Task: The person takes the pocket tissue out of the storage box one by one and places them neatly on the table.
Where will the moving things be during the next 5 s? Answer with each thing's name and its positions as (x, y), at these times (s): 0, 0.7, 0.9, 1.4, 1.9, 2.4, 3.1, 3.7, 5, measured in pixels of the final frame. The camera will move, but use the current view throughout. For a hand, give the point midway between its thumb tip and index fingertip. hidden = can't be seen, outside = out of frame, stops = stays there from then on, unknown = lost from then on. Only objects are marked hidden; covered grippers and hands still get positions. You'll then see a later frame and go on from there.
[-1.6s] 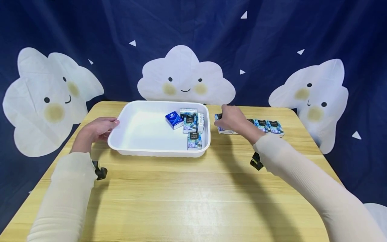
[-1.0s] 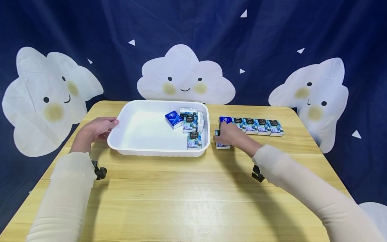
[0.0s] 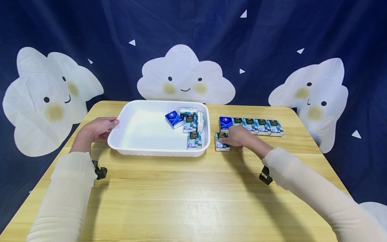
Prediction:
right hand: (225, 144) (222, 143) (223, 142) (223, 141) (224, 137) (215, 124) (190, 123) (184, 132) (187, 141)

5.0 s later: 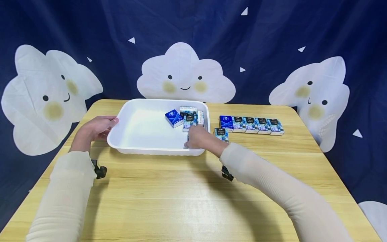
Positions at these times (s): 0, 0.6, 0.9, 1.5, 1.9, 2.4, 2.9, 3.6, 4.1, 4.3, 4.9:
black and teal floral tissue pack: (193, 141) (193, 140) (192, 137) (204, 121) (220, 122) (232, 130) (235, 136) stops
right hand: (187, 140) (188, 144) (188, 139) (199, 120) (216, 122) (228, 128) (231, 130) (232, 133) (231, 133) (230, 136) (232, 137)

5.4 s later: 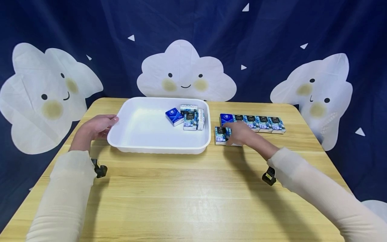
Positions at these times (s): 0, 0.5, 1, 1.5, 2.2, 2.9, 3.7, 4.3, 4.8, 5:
royal blue tissue pack: (175, 116) (175, 116) (175, 116) (175, 116) (175, 116) (174, 117) (173, 124) (177, 134) (181, 138) (181, 138)
right hand: (224, 135) (225, 136) (224, 133) (212, 119) (179, 119) (174, 122) (174, 132) (179, 142) (182, 142) (180, 139)

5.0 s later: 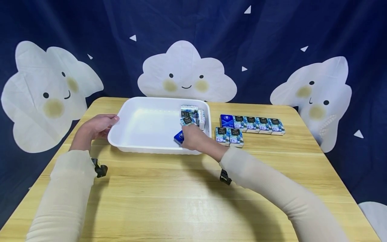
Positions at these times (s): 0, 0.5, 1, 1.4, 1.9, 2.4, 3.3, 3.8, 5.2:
royal blue tissue pack: (181, 138) (181, 139) (181, 138) (180, 136) (188, 122) (213, 115) (245, 125) (250, 133) (249, 137)
right hand: (181, 140) (181, 136) (180, 137) (178, 135) (185, 122) (211, 115) (244, 123) (247, 130) (247, 135)

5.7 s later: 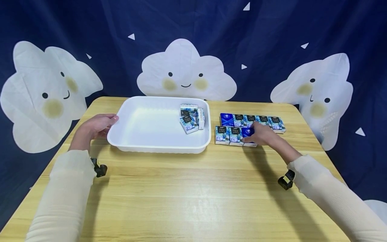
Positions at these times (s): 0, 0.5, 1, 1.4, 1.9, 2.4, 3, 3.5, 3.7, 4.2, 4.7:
black and teal floral tissue pack: (201, 118) (201, 118) (201, 118) (201, 118) (201, 118) hidden hidden hidden (198, 118) (199, 113) (208, 107)
right hand: (247, 134) (248, 133) (244, 122) (227, 114) (200, 109) (196, 112) (195, 117) (195, 117) (194, 116) (197, 115) (212, 105)

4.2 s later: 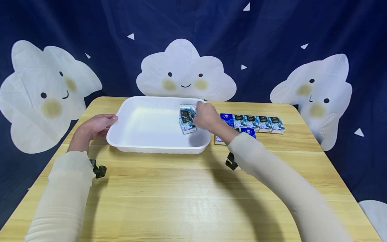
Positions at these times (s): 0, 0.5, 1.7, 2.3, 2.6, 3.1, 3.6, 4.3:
black and teal floral tissue pack: (199, 114) (208, 107) (261, 128) (267, 134) (268, 137) (270, 137) (271, 138) (266, 139)
right hand: (197, 116) (212, 105) (265, 125) (271, 133) (275, 135) (276, 135) (277, 133) (268, 139)

